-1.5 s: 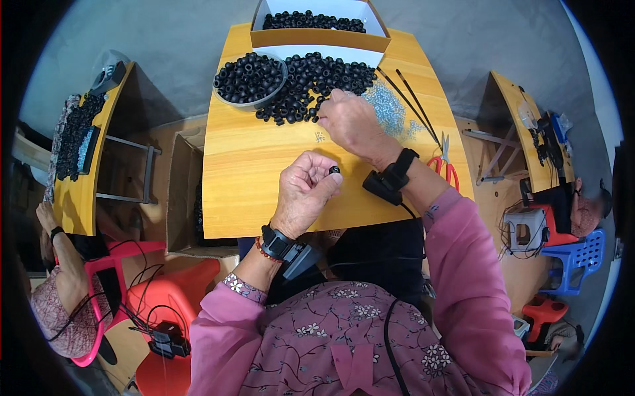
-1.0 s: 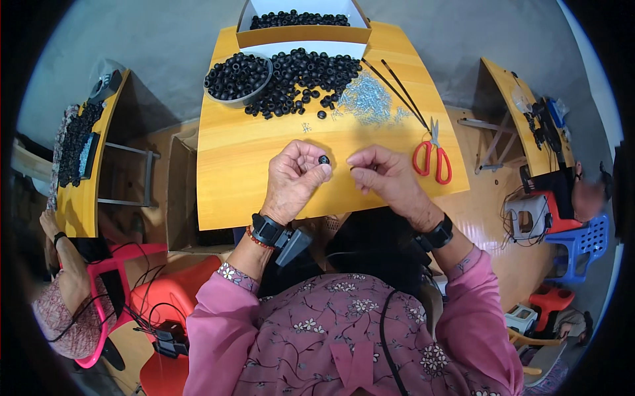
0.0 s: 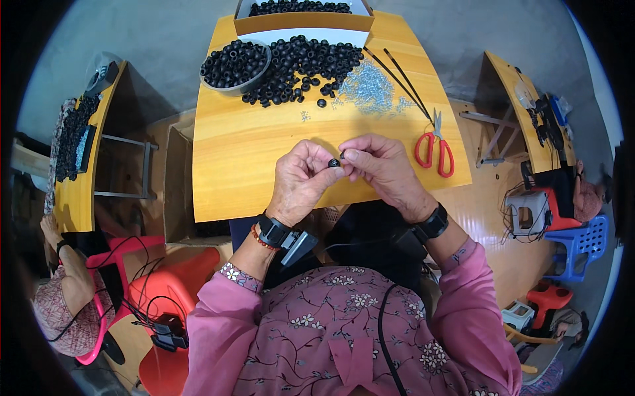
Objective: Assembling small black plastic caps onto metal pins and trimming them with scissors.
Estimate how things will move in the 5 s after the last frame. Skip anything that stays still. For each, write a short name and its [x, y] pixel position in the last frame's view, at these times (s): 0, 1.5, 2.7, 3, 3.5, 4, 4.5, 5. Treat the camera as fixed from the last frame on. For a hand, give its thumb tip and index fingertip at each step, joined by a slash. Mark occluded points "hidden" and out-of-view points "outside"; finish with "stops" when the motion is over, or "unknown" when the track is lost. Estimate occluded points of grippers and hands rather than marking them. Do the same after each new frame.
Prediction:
round black plastic cap: [334, 163] [333, 161] [336, 156] [337, 157] [336, 155] [335, 157] [323, 151] [161, 190]
left hand: [339, 169]/[330, 159] [340, 166]/[333, 159] [332, 156]/[334, 156] [332, 155]/[334, 157] [337, 159]/[339, 163] [329, 154]/[335, 157] [324, 152]/[328, 156] [159, 192]/[158, 188]
right hand: [352, 153]/[342, 148] [347, 165]/[336, 154] [332, 176]/[329, 150] [333, 173]/[337, 155] [338, 173]/[335, 151] [335, 168]/[332, 154] [329, 176]/[332, 149] [388, 147]/[391, 140]

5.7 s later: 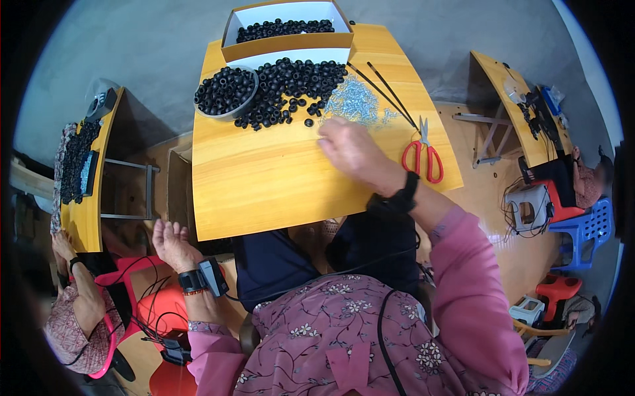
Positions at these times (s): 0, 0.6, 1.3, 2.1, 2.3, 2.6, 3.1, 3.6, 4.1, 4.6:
left hand: [166, 223]/[160, 218] [255, 139]/[248, 127] [255, 135]/[250, 126] [263, 139]/[256, 134] stops
right hand: [326, 140]/[327, 136] [402, 132]/[393, 123] [387, 138]/[389, 138] [393, 140]/[389, 133] [370, 153]/[367, 147] [385, 138]/[386, 134] [394, 135]/[390, 126] [382, 142]/[386, 140] [407, 101]/[403, 98] [402, 120]/[399, 120]

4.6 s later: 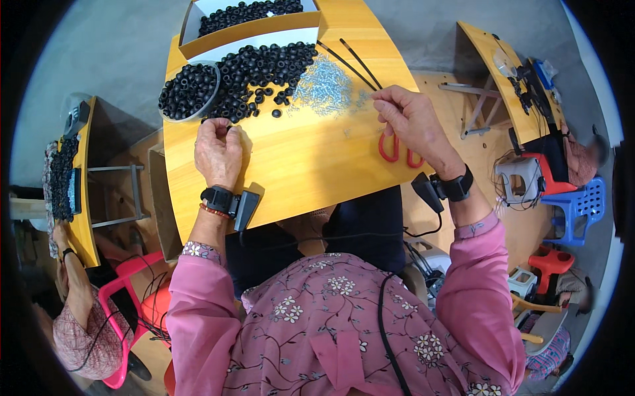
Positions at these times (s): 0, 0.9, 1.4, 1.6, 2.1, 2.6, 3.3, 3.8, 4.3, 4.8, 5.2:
round black plastic cap: [276, 113] [276, 113] [276, 113] [276, 113] [276, 113] [277, 136] [279, 175] [274, 179] [272, 178] [267, 177] [262, 172]
small metal spring: hidden hidden hidden hidden hidden [351, 142] [278, 166] [271, 174] [275, 167] [278, 160] [262, 173]
left hand: [232, 130]/[226, 125] [233, 130]/[227, 127] [229, 129]/[226, 126] [224, 129]/[225, 125] [245, 129]/[243, 121] [273, 117]/[272, 111] [280, 180]/[274, 168] [277, 183]/[269, 175] [275, 183]/[268, 174] [264, 181]/[265, 172] [253, 174]/[260, 167]
right hand: [377, 104]/[375, 103] [372, 112]/[372, 107] [387, 117]/[387, 113] [383, 129]/[384, 124] [371, 119]/[369, 116] [357, 138]/[351, 135] [284, 165]/[279, 158] [276, 172]/[272, 171] [282, 176]/[275, 174] [286, 160]/[283, 155] [273, 172]/[268, 168]

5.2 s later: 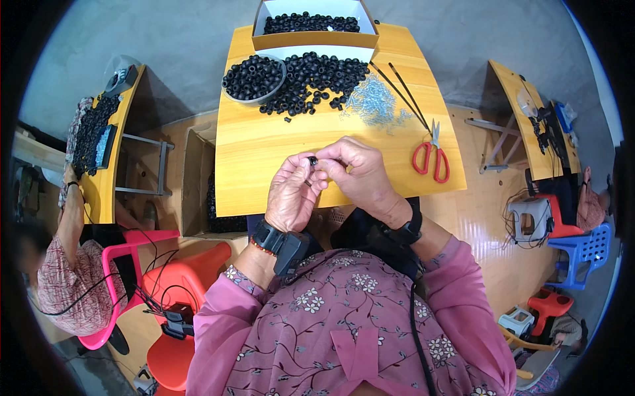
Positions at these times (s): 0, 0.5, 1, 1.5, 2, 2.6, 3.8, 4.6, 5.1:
round black plastic cap: [313, 160] [311, 162] [309, 163] [291, 150] [289, 152] [296, 153] [329, 161] stops
small black plastic plug: [288, 120] [288, 120] [288, 120] [288, 120] [304, 132] [324, 149] [331, 158] hidden hidden
left hand: [304, 161]/[311, 157] [306, 168]/[310, 167] [301, 163]/[306, 159] [293, 152]/[293, 149] [290, 155]/[288, 150] [294, 154]/[294, 150] [326, 162]/[328, 158] stops
right hand: [326, 161]/[322, 157] [324, 175]/[312, 166] [322, 166]/[311, 158] [312, 140]/[305, 135] [293, 128]/[294, 124] [329, 150]/[328, 149] [339, 157]/[332, 152] [340, 165]/[323, 149] [338, 164]/[326, 156]

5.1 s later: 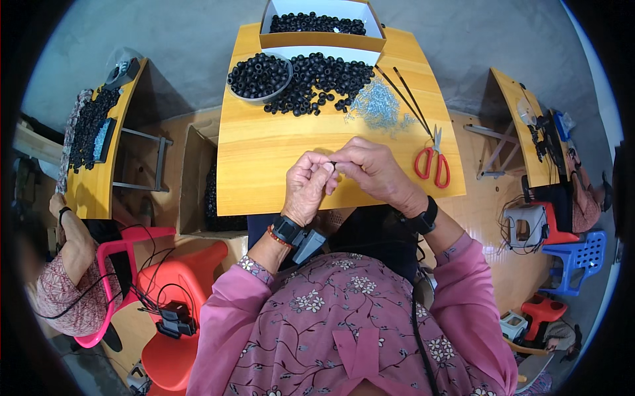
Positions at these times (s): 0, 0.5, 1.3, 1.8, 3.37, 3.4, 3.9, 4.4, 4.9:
right hand: [342, 167]/[330, 158] [344, 165]/[338, 160] [339, 169]/[338, 164] [336, 181]/[333, 165] [333, 174]/[342, 163] [334, 173]/[343, 162] [331, 172]/[338, 161] stops

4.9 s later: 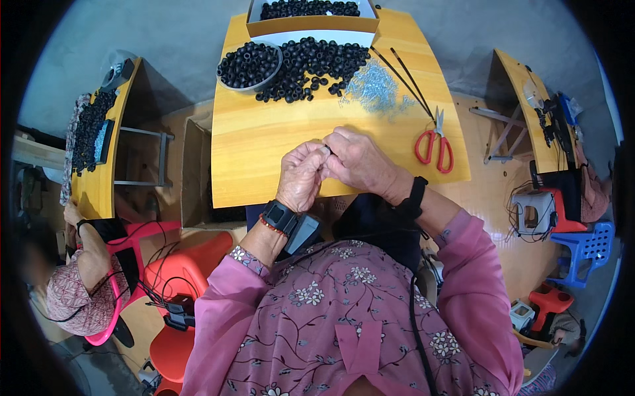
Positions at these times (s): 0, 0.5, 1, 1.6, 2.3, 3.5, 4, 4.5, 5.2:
round black plastic cap: [327, 148] [330, 147] [228, 152] hidden hidden hidden hidden hidden hidden
left hand: [322, 151]/[326, 151] [324, 149]/[330, 148] [232, 157]/[228, 148] [323, 100]/[322, 90] [327, 96]/[320, 90] [329, 149]/[328, 142] [329, 150]/[328, 144] [328, 151]/[327, 143] [329, 149]/[327, 139]
right hand: [329, 161]/[334, 152] [328, 160]/[329, 147] [361, 156]/[361, 147] [359, 159]/[360, 154] [356, 158]/[358, 151] [370, 126]/[375, 128] [388, 117]/[386, 115] [401, 117]/[397, 113] [393, 127]/[392, 123]

